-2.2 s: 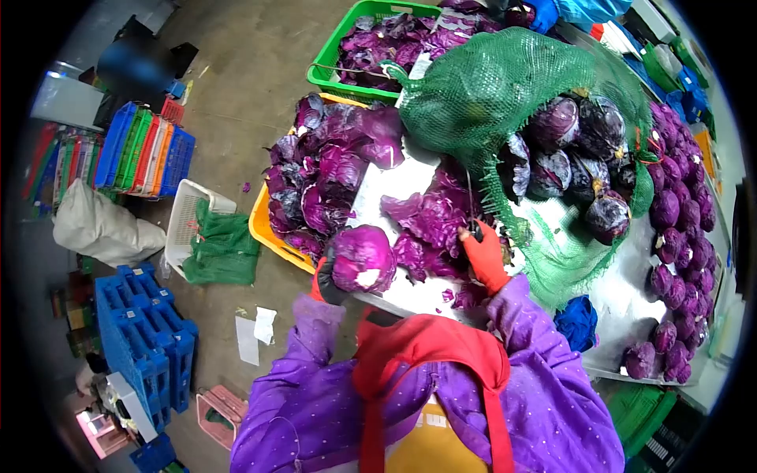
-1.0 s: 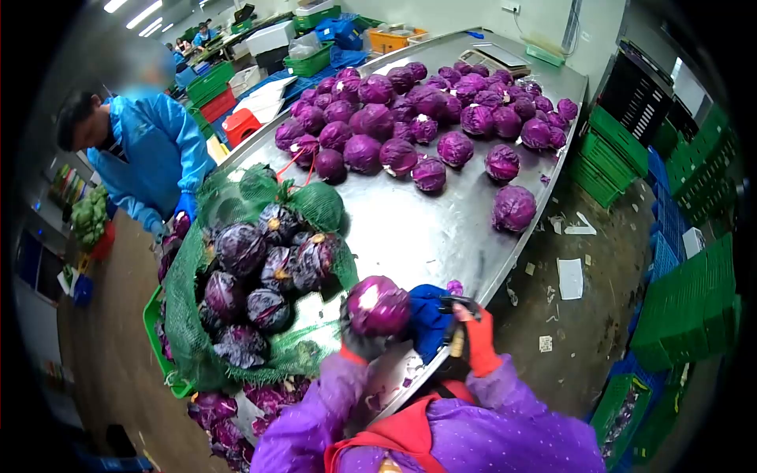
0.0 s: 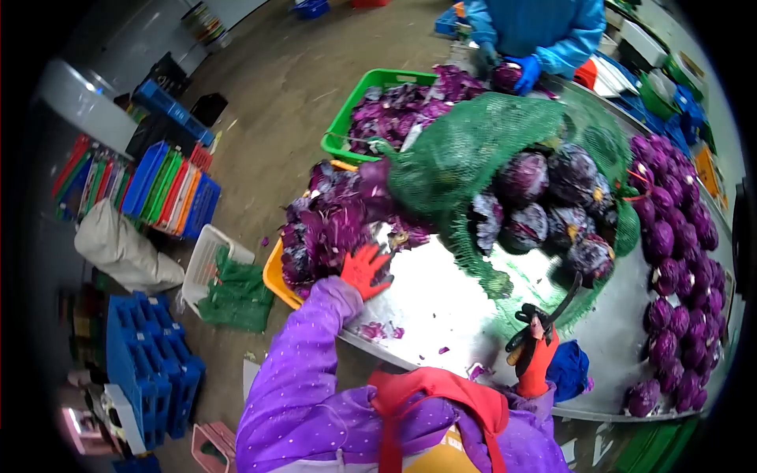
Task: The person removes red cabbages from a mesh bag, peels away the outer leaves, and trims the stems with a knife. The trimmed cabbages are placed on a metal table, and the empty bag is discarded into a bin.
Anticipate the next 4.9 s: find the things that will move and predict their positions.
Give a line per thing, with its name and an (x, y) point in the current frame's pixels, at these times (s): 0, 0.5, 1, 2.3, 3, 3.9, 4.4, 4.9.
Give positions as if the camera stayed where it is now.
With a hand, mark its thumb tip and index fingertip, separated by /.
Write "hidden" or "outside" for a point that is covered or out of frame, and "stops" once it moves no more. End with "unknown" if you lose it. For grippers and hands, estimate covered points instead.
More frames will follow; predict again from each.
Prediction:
curved knife: (551, 317) (515, 330) (453, 292) (613, 300) (543, 295) (442, 329) (440, 325) (435, 290)
red cabbage: (589, 258) (589, 258) (589, 258) (593, 263) (500, 296) (415, 299) (416, 290) (392, 300)
pile of loose cabbage leaves: (352, 228) (323, 200) (321, 243) hidden hidden hidden hidden hidden
left hand: (388, 286)/(386, 255) (360, 237)/(356, 201) (320, 267)/(314, 254) (577, 254)/(575, 255) (462, 264)/(477, 264) (417, 317)/(391, 274) (423, 314)/(399, 270) (381, 317)/(370, 279)
right hand: (538, 317)/(531, 309) (504, 329)/(498, 328) (448, 283)/(451, 286) (606, 299)/(604, 294) (534, 320)/(532, 297) (438, 336)/(449, 331) (438, 332)/(448, 323) (433, 319)/(433, 311)

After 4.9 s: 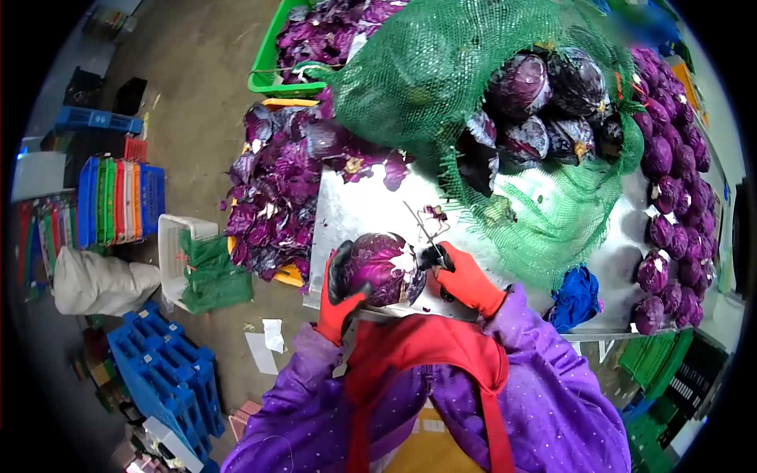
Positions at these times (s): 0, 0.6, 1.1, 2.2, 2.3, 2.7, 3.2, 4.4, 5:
curved knife: (427, 236) (377, 261) (413, 211) (398, 235) (418, 225) (419, 253) (423, 261) (404, 228) (432, 237)
red cabbage: (381, 268) (360, 265) (364, 265) (383, 250) (389, 249) (371, 266) (379, 260) (382, 246) (378, 249)
left hand: (373, 292)/(346, 245) (379, 280)/(330, 250) (377, 282)/(331, 244) (402, 274)/(352, 235) (403, 274)/(355, 234) (389, 287)/(332, 256) (395, 283)/(347, 233) (398, 269)/(351, 224) (373, 269)/(338, 219)
right hand: (433, 274)/(430, 262) (396, 278)/(389, 240) (415, 216)/(410, 215) (416, 257)/(413, 224) (422, 231)/(423, 213) (432, 261)/(430, 240) (421, 261)/(418, 225) (408, 239)/(406, 209) (428, 246)/(431, 237)

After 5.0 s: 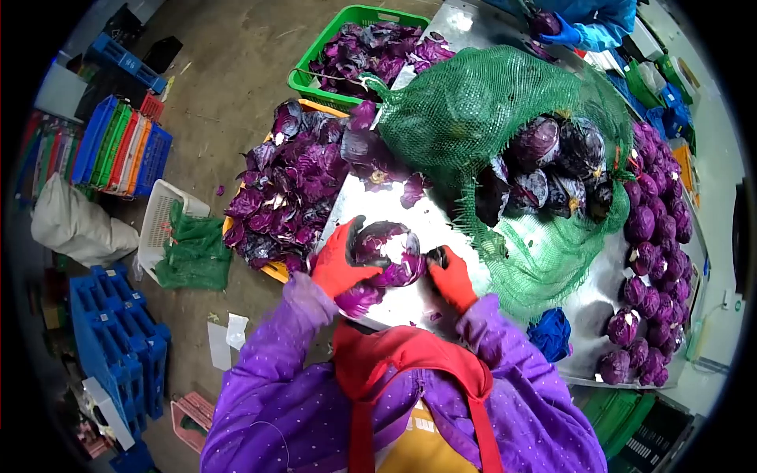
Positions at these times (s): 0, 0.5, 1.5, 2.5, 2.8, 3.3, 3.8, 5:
curved knife: (434, 255) (409, 257) (455, 255) (420, 234) (450, 242) (414, 262) (424, 241) (470, 251)
red cabbage: (388, 253) (393, 256) (387, 258) (394, 255) (375, 267) (375, 250) (356, 246) (344, 234)
left hand: (379, 271)/(358, 218) (401, 284)/(367, 226) (388, 288)/(357, 239) (407, 284)/(386, 227) (376, 296)/(357, 236) (372, 262)/(349, 226) (325, 253)/(333, 234) (304, 218)/(328, 205)
right hand: (429, 262)/(433, 256) (412, 267)/(422, 241) (457, 261)/(460, 251) (422, 256)/(422, 240) (444, 249)/(449, 239) (391, 280)/(414, 241) (412, 264)/(410, 247) (453, 265)/(469, 245)

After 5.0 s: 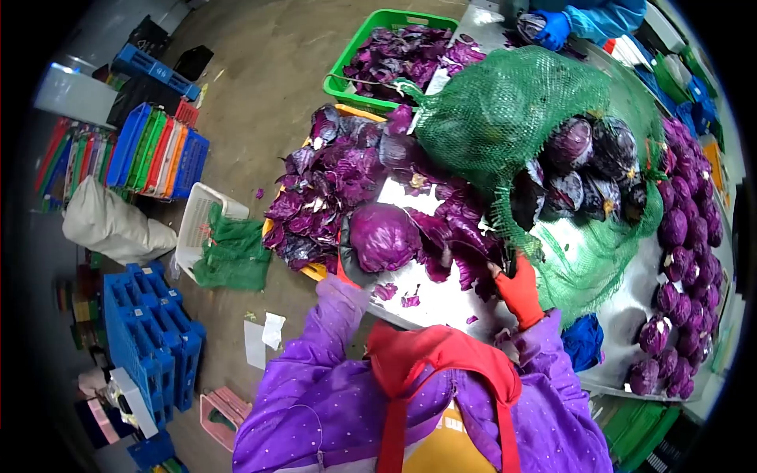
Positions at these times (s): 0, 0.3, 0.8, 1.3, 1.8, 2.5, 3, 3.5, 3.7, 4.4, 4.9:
curved knife: (506, 254) (447, 259) (453, 254) (485, 235) (448, 264) (479, 241) (489, 251) (464, 268) (467, 261) (476, 256) (521, 245)
red cabbage: (383, 236) (387, 264) (406, 277) (395, 271) (408, 269) (432, 259) (443, 269) (452, 262) (454, 256) (442, 267) (421, 280)
left hand: (344, 221)/(367, 208) (374, 259)/(395, 240) (370, 257)/(403, 250) (385, 269)/(415, 263) (371, 273)/(424, 275) (427, 297)/(398, 258) (429, 302)/(424, 244) (450, 296)/(431, 235) (454, 291)/(433, 231) (439, 299)/(414, 245) (415, 300)/(394, 257)
right hand: (489, 268)/(506, 248) (431, 293)/(437, 239) (447, 276)/(441, 267) (473, 249)/(466, 260) (430, 283)/(429, 244) (463, 253)/(466, 246) (472, 255)/(473, 242) (476, 292)/(486, 261) (477, 286)/(489, 254) (481, 267)/(485, 254) (513, 248)/(524, 229)

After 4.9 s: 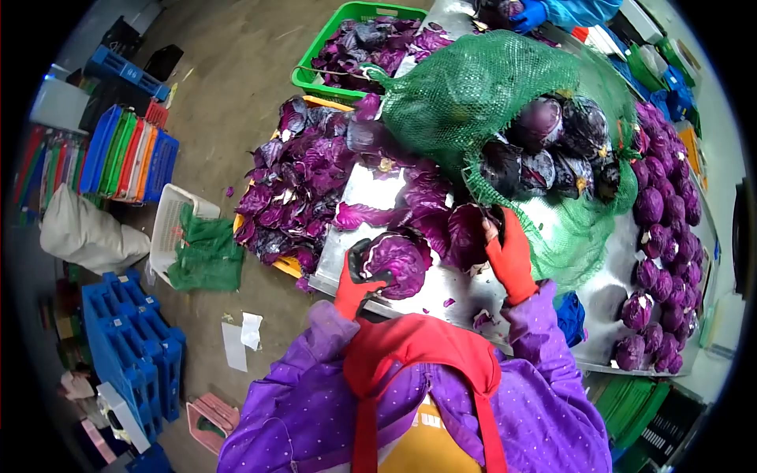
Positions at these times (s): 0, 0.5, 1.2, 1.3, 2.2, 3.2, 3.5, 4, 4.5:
curved knife: (494, 222) (436, 246) (439, 248) (457, 225) (434, 272) (436, 234) (516, 283) (605, 363) (598, 348)
red cabbage: (394, 264) (417, 268) (424, 256) (431, 255) (400, 274) (384, 256) (460, 272) (621, 333) (624, 339)
pile of loose cabbage leaves: (432, 220) (432, 220) (432, 220) (432, 220) (432, 220) (432, 220) (432, 220) (432, 220) (453, 238)
left hand: (389, 284)/(365, 242) (423, 300)/(389, 240) (436, 288)/(398, 235) (438, 292)/(400, 234) (387, 277)/(388, 239) (333, 247)/(379, 227) (424, 246)/(445, 247) (543, 334)/(553, 307) (490, 307)/(493, 272)
right hand: (486, 225)/(496, 206) (444, 262)/(441, 241) (448, 255)/(448, 234) (457, 233)/(458, 221) (429, 260)/(426, 268) (418, 276)/(419, 236) (498, 310)/(504, 264) (616, 357)/(611, 350) (652, 343)/(645, 340)

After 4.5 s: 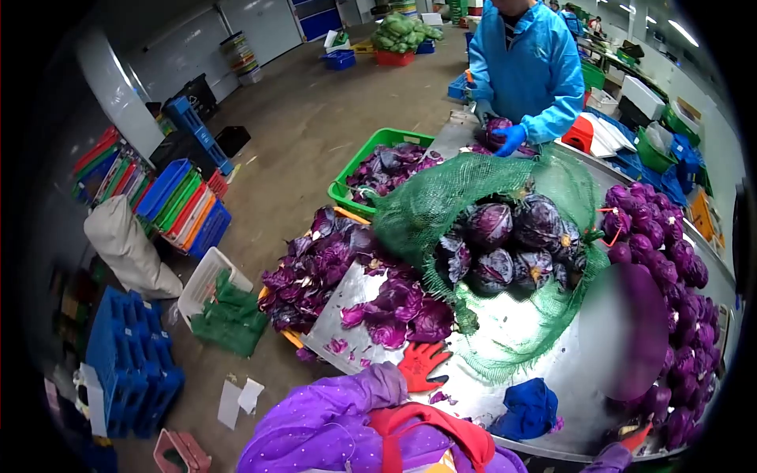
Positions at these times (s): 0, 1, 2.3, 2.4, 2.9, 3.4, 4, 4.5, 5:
curved knife: (569, 430) (530, 381) (436, 344) (425, 345) (412, 354) (406, 347) (420, 352) (393, 321) (409, 322)
red cabbage: (610, 422) (621, 435) stops
red cabbage: (488, 225) (488, 225) (370, 327) (372, 335) (381, 335) (383, 333) (387, 332) (366, 326) (371, 327)
pile of loose cabbage leaves: (400, 310) (317, 231) hidden hidden hidden hidden hidden hidden hidden
left hand: (443, 382)/(448, 352) (360, 238)/(360, 219) (376, 353)/(370, 318) (378, 358)/(371, 325) (385, 359)/(364, 319) (390, 354)/(364, 315) (398, 353)/(368, 315) (368, 351)/(347, 321) (373, 344)/(353, 310)
right hand: (652, 420)/(643, 419) (541, 368)/(537, 363) (424, 357)/(425, 351) (414, 360)/(413, 358) (404, 363)/(411, 354) (401, 366)/(412, 356) (408, 363)/(419, 353) (391, 342)/(393, 323) (408, 341)/(402, 321)

